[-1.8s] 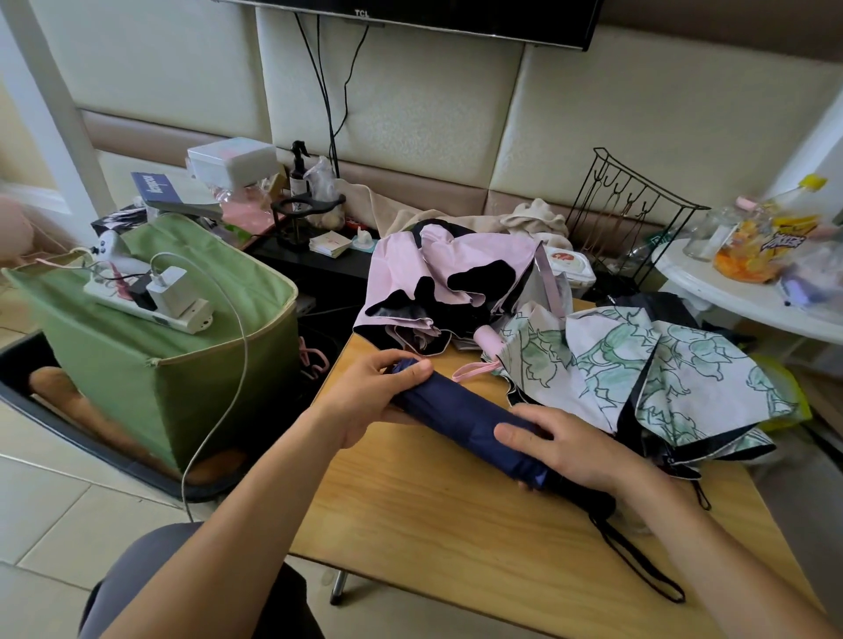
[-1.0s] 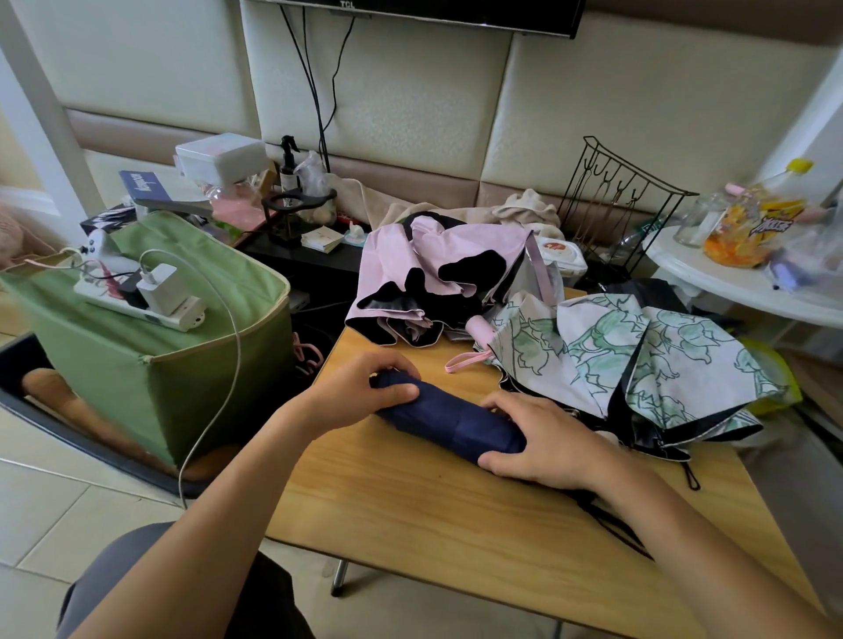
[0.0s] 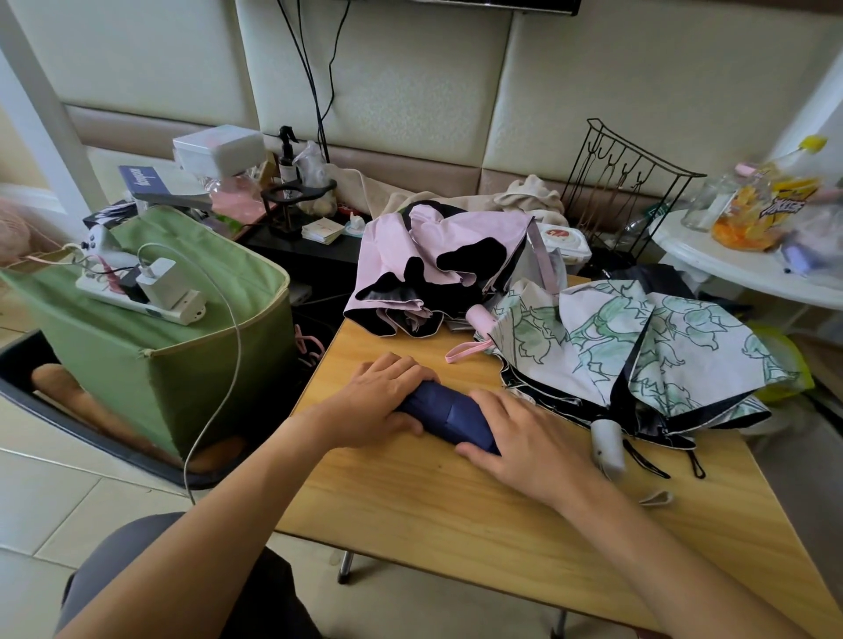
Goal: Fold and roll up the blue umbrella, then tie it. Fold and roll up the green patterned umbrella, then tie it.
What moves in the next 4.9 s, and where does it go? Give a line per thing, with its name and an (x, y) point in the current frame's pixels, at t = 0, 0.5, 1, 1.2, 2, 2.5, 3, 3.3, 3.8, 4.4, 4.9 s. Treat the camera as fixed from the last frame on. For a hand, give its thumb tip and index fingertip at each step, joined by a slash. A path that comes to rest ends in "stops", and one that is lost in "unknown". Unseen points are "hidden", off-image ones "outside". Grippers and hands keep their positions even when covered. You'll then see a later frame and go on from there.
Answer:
navy blue folding umbrella: (468, 420) (447, 411) (525, 396) (638, 406) (754, 480) (752, 464) (740, 475) (740, 533) (736, 523) (746, 495) (746, 495)
green and white patterned umbrella: (627, 356) (627, 356) (627, 356) (627, 356) (627, 356) (627, 354) (618, 376) (609, 360) (614, 355) (569, 326) (523, 421)
small black hair clip: (645, 460) (645, 460) (645, 460) (645, 460) (645, 460) (645, 460) (645, 460) (645, 460) (645, 460) (645, 460) (629, 431)
left hand: (422, 421)/(437, 379) (424, 421)/(437, 373) (476, 406)/(481, 335) (537, 444)/(539, 386) (614, 489)/(620, 429) (618, 429)/(596, 436) (510, 413)/(520, 398) (535, 415)/(525, 415) (547, 409)/(540, 406) (456, 369)/(448, 374) (401, 415)/(413, 404)
right hand: (457, 446)/(471, 401) (427, 434)/(441, 379) (504, 404)/(533, 367) (607, 411)/(651, 385) (715, 461)/(768, 452) (711, 445)/(770, 437) (699, 456)/(752, 442) (686, 460)/(733, 447) (719, 457)/(801, 463) (671, 438)/(668, 429) (630, 435)/(643, 442)

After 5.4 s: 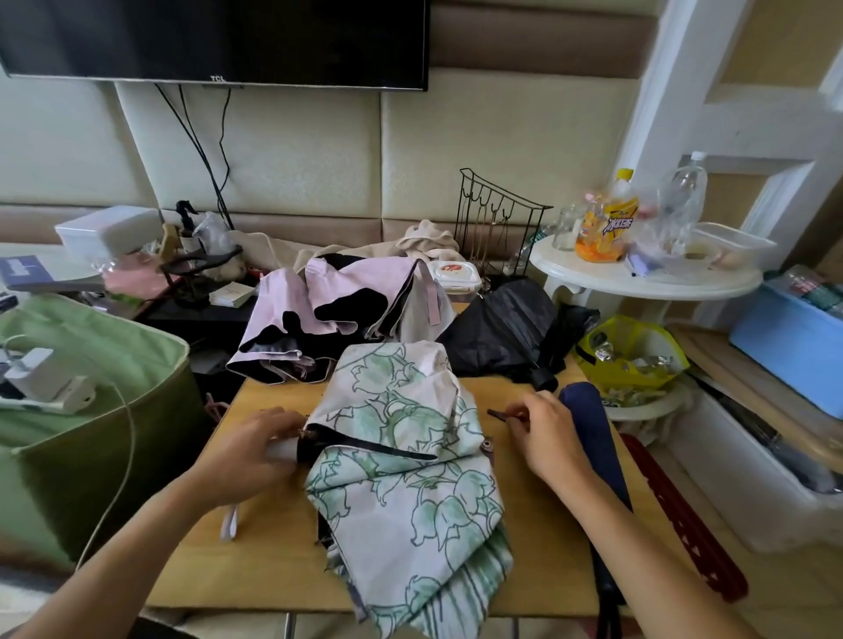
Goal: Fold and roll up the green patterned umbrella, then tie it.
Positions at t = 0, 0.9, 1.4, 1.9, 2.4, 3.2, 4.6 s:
green and white patterned umbrella: (402, 464) (409, 460) (387, 437) (390, 402) (382, 403) (380, 401) (375, 389)
left hand: (296, 465)/(313, 434) (320, 429)/(317, 397) (315, 445)/(321, 384) (315, 399)/(311, 367) (372, 525)/(380, 460) (339, 419)/(329, 420) (335, 385)/(348, 394)
right hand: (514, 418)/(511, 412) (466, 410)/(455, 411) (439, 401)/(430, 374) (452, 348)/(446, 360) (442, 396)/(426, 406) (405, 439)/(396, 416) (415, 414)/(428, 396)

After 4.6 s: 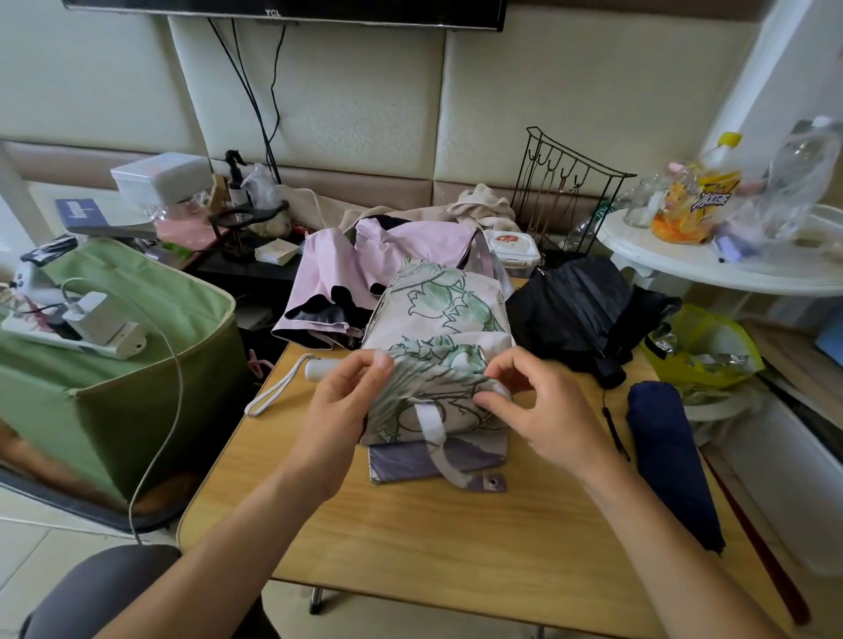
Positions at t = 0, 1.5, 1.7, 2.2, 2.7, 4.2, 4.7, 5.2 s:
green and white patterned umbrella: (435, 369) (433, 369) (432, 370) (432, 371) (432, 374) (432, 375) (435, 388) (432, 398)
left hand: (390, 360)/(401, 370) (466, 417)/(451, 374) (449, 398)/(445, 379) (451, 416)/(446, 406) (472, 442)/(467, 421) (500, 475)/(484, 479) (468, 477)/(477, 456) (411, 451)/(412, 440)
right hand: (472, 398)/(488, 380) (464, 397)/(469, 381) (493, 379)/(485, 376) (486, 428)/(476, 425) (487, 423)/(480, 419) (505, 448)/(494, 435) (513, 441)/(502, 452) (480, 495)/(501, 509)

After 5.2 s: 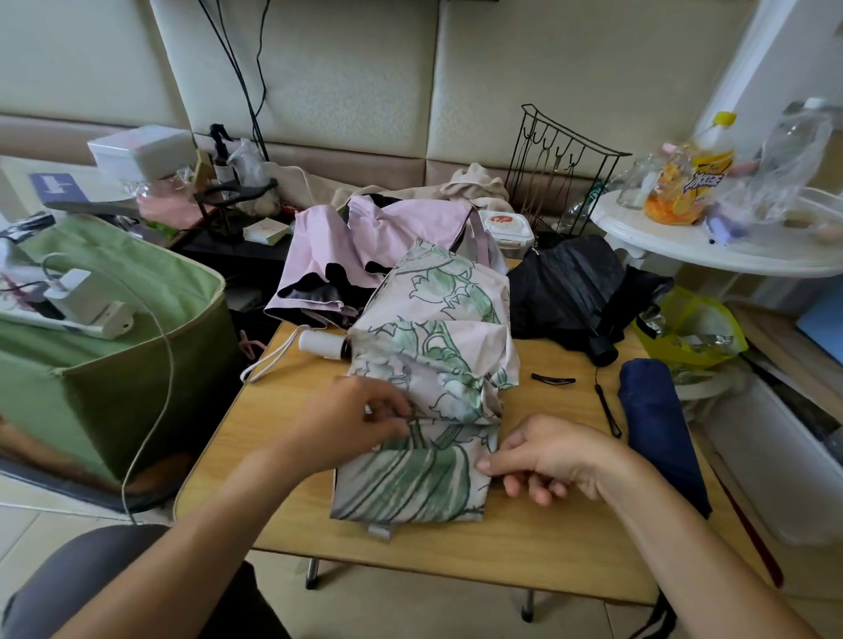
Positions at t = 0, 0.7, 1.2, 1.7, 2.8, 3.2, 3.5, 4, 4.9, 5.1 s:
left hand: (408, 427)/(410, 417) (393, 411)/(394, 402) (363, 392)/(369, 379) (420, 482)/(429, 423) (401, 522)/(415, 452) (400, 521)/(408, 485) (404, 510)/(412, 484) (359, 506)/(366, 514) (429, 473)/(443, 440) (433, 455)/(441, 440)
right hand: (477, 469)/(497, 482) (469, 501)/(493, 506) (468, 511)/(485, 513) (481, 428)/(493, 453) (474, 511)/(499, 509) (459, 525)/(463, 493) (474, 501)/(472, 491) (486, 513)/(491, 517) (495, 457)/(481, 437) (459, 483)/(469, 441)

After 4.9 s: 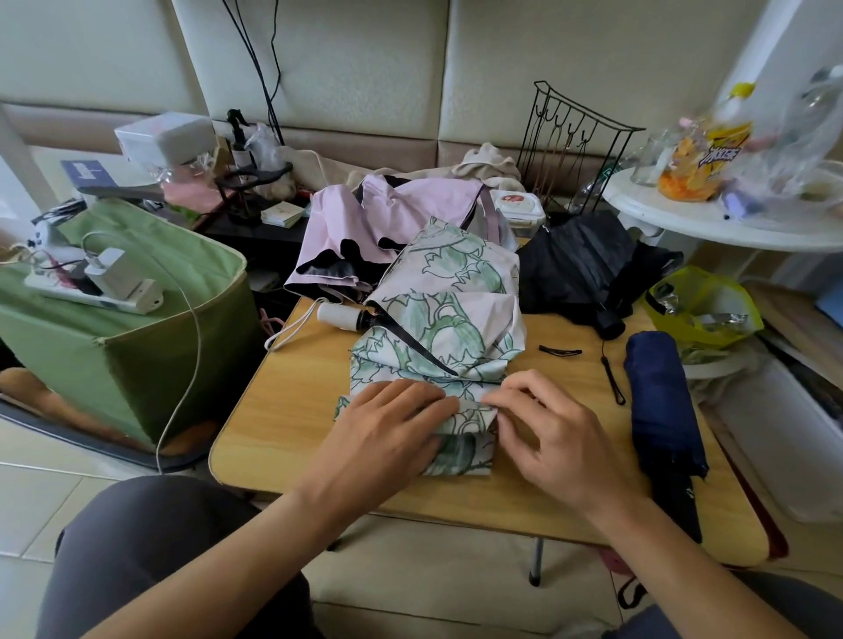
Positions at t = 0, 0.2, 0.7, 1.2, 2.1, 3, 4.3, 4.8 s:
left hand: (439, 429)/(452, 400) (442, 411)/(450, 399) (379, 438)/(410, 404) (467, 381)/(470, 381) (459, 343)/(454, 342) (473, 383)/(482, 377) (474, 383)/(466, 369) (473, 376)/(458, 376)
right hand: (501, 415)/(487, 398) (466, 438)/(476, 401) (487, 402)/(477, 394) (499, 380)/(500, 383) (492, 373)/(494, 366) (478, 397)/(480, 391) (481, 387)/(479, 385) (485, 385)/(490, 383)

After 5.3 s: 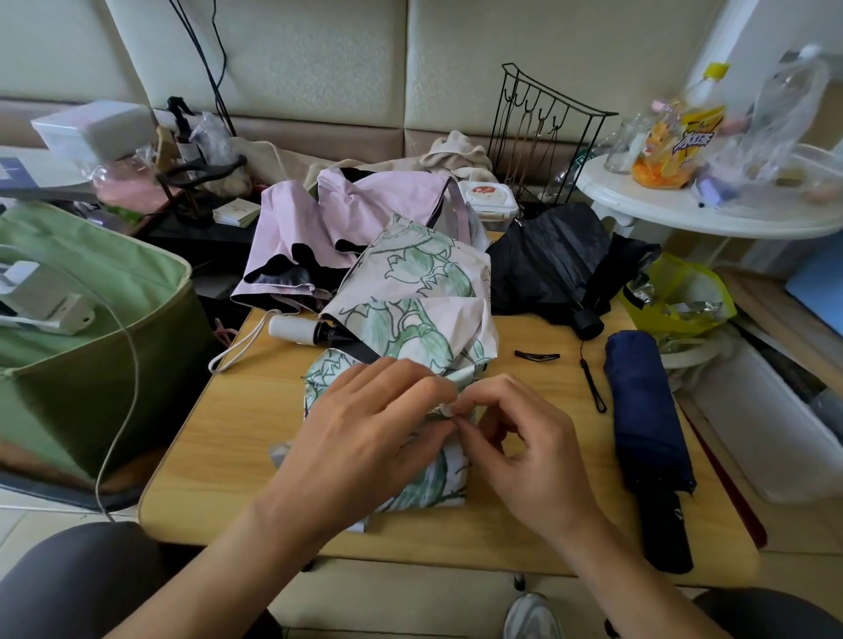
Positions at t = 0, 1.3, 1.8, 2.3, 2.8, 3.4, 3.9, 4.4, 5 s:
left hand: (446, 408)/(441, 399) (398, 404)/(406, 397) (348, 417)/(313, 404) (327, 406)/(302, 405) (328, 339)/(324, 358) (366, 317)/(356, 301) (359, 369)/(354, 341) (329, 418)/(349, 402) (407, 446)/(417, 444)
right hand: (454, 418)/(457, 407) (445, 433)/(465, 399) (449, 483)/(449, 486) (445, 483)/(447, 484) (453, 438)/(457, 442) (452, 342)/(466, 354) (452, 346)/(463, 349) (443, 438)/(451, 436) (475, 404)/(443, 397)

